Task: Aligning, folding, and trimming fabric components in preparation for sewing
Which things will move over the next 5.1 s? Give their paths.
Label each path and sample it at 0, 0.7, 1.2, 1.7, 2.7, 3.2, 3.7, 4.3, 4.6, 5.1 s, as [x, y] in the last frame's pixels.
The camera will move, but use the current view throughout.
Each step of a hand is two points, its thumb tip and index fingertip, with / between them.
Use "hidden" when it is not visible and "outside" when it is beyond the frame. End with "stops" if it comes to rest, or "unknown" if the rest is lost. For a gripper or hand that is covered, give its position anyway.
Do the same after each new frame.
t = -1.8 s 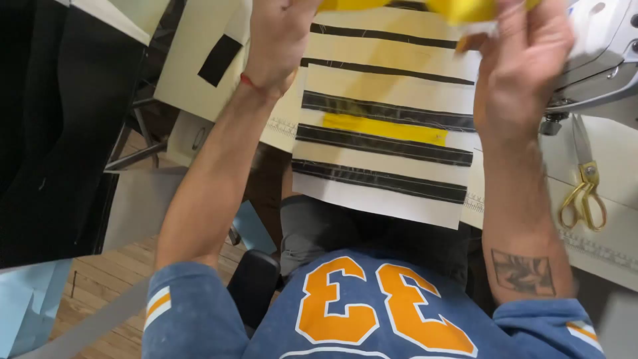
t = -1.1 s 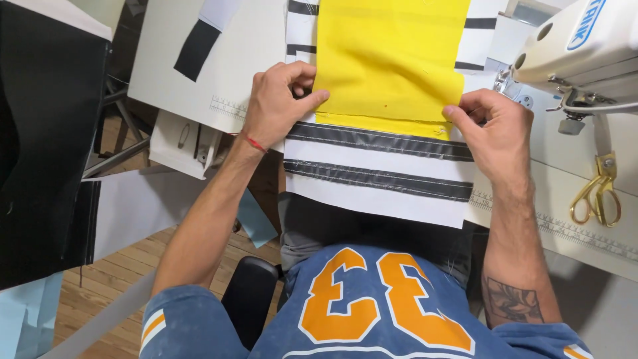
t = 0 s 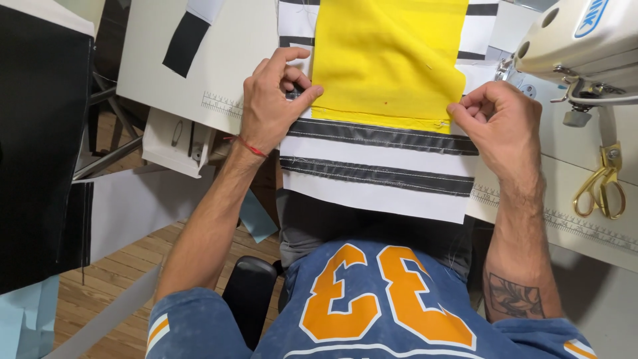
yellow fabric panel: [390, 35] [393, 31] [389, 30] [390, 29] [386, 26] [387, 33] [388, 29] [388, 24] [386, 10] outside
white panel with wide black stripes and yellow strip: [380, 138] [385, 137] [379, 134] [379, 137] [379, 137] [377, 136] [375, 128] [368, 129] [355, 121] [362, 122]
left hand: [321, 89]/[308, 56] [345, 135]/[352, 110] [435, 173]/[443, 126] [429, 194]/[442, 131] [390, 156]/[393, 110] [394, 99]/[385, 102] [294, 88]/[285, 74] [314, 132]/[282, 91] [311, 129]/[284, 106] [313, 131]/[285, 102]
right hand: [452, 107]/[463, 110] [451, 133]/[455, 115] [457, 154]/[484, 132] [453, 172]/[479, 146] [423, 145]/[435, 112] [447, 113]/[440, 100] [469, 133]/[475, 122] [325, 93]/[303, 74] [316, 97]/[312, 86] [344, 86]/[342, 85]

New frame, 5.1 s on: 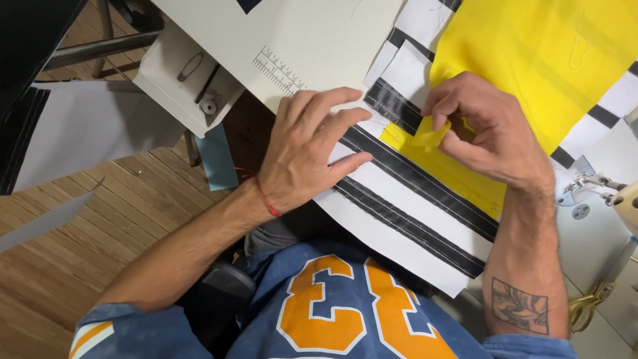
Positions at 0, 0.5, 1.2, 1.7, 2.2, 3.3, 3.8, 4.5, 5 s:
yellow fabric panel: [538, 60] [552, 63] [546, 73] [514, 94] [512, 96] [517, 94] [518, 85] [532, 96] [532, 92]
white panel with wide black stripes and yellow strip: [439, 179] [447, 185] [441, 197] [439, 197] [444, 199] [440, 194] [433, 185] [466, 203] [467, 198]
left hand: [373, 155]/[363, 112] [365, 175]/[366, 116] [405, 129]/[403, 70] [405, 128]/[405, 102] [427, 129]/[413, 89] [398, 171]/[417, 147] [471, 240]/[499, 202] [459, 227]/[475, 206] [445, 211]/[475, 189]
right hand: [440, 130]/[439, 129] [430, 119]/[420, 114] [440, 161]/[452, 153] [509, 211]/[534, 196] [527, 195]/[533, 200] [500, 229]/[506, 208] [509, 239]/[538, 229] [467, 349]/[480, 233] [457, 333]/[469, 248]

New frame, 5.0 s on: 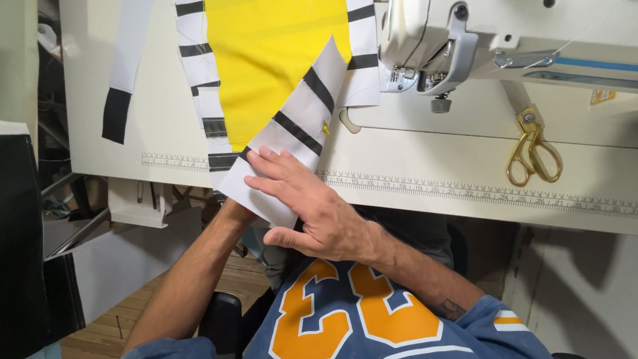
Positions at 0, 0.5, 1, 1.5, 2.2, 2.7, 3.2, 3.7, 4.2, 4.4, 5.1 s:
yellow fabric panel: [276, 50] [280, 60] [280, 56] [280, 61] [286, 56] [286, 55] [286, 67] [285, 69] [286, 68] [286, 67] [280, 66]
white panel with wide black stripes and yellow strip: [281, 145] [301, 155] [302, 155] [298, 156] [302, 158] stops
left hand: [311, 162]/[320, 131] [340, 170]/[346, 129] [339, 170]/[345, 130] [345, 180]/[347, 139] [246, 142]/[248, 127] [238, 107]/[226, 91] [234, 118]/[221, 90] [233, 123]/[218, 98] [230, 124]/[215, 102] [228, 123]/[212, 101] [287, 187]/[268, 146]
right hand: [264, 239]/[245, 177] [411, 186]/[416, 150] [378, 147]/[404, 106] [371, 145]/[392, 100] [353, 135]/[348, 130] [351, 121]/[355, 113] [354, 133]/[357, 127] [348, 131]/[352, 128] [353, 130]/[352, 131] [353, 135]/[351, 133] [325, 167]/[322, 148]

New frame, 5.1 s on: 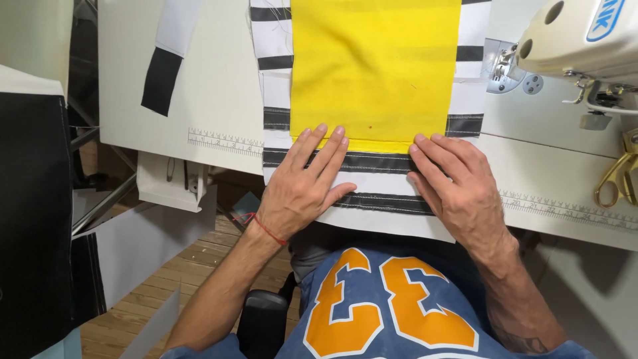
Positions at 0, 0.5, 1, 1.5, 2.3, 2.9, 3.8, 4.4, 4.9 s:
left hand: [360, 186]/[347, 140] [359, 185]/[349, 143] [358, 185]/[350, 142] [357, 190]/[354, 145] [357, 190]/[354, 145] [304, 154]/[295, 138] [304, 155]/[293, 144] [303, 156]/[280, 129] [336, 168]/[343, 140]
right hand: [410, 170]/[412, 148] [410, 170]/[411, 148] [409, 172]/[410, 150] [409, 171]/[410, 149] [410, 171]/[410, 149] [411, 172]/[411, 150] [429, 179]/[450, 152] [442, 173]/[462, 148] [430, 167]/[437, 140]

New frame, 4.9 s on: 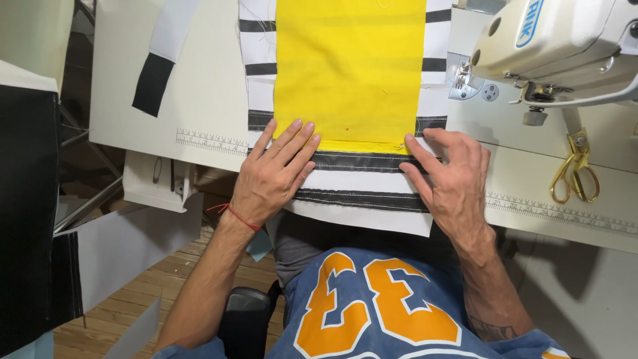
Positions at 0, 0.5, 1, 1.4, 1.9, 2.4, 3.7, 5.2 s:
yellow fabric panel: [349, 55] [350, 50] [350, 49] [350, 49] [350, 49] [350, 49] [356, 42] [351, 51]
white panel with wide black stripes and yellow strip: [344, 158] [346, 158] [346, 159] [347, 159] [347, 158] [351, 162] [349, 158] [361, 174]
left hand: [317, 165]/[323, 139] [317, 170]/[320, 138] [265, 153]/[255, 136] [318, 177]/[317, 156] [357, 175]/[351, 148] [257, 174]/[228, 157] [282, 128]/[242, 101] [311, 149]/[284, 130]
right hand: [403, 164]/[408, 140] [403, 165]/[410, 137] [408, 166]/[413, 139] [419, 162]/[416, 139] [444, 169]/[437, 147] [429, 157]/[417, 138] [409, 170]/[402, 141] [296, 184]/[295, 153]

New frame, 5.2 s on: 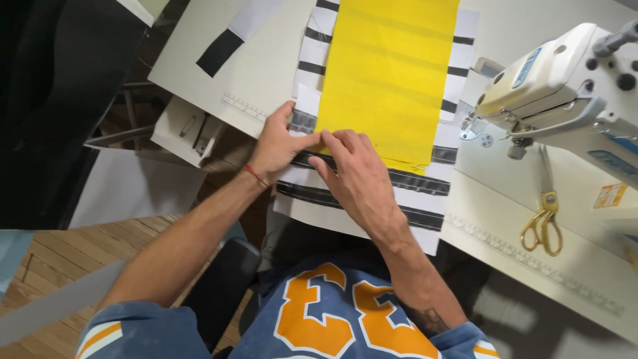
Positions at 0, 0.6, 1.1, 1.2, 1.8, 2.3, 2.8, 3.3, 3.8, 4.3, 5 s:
yellow fabric panel: [387, 75] [376, 103] [379, 123] [382, 125] [388, 141] [404, 149] [392, 168] [380, 164] stops
white panel with wide black stripes and yellow strip: [369, 170] [383, 196] [417, 217] [417, 215] [432, 217] [474, 222] [477, 234] [463, 235] stops
white panel with thin black stripes: [385, 56] [385, 56] [385, 56] [385, 56] [386, 34] stops
left hand: [334, 136]/[317, 116] [318, 156]/[323, 171] [348, 229]/[359, 210] [345, 247]/[358, 224] [399, 31]/[400, 24] [335, 246]/[426, 214] [342, 212]/[358, 200] [410, 227]/[450, 194] [426, 227]/[464, 193] stops
right hand: [312, 161]/[320, 136] [291, 217]/[334, 178] [362, 225]/[364, 219] [364, 227]/[366, 223] [380, 249]/[379, 246] [446, 264]/[436, 252] [439, 269]/[430, 262] [408, 269]/[404, 264] [406, 269]/[403, 264] [404, 274]/[409, 276] [403, 271]/[406, 264]

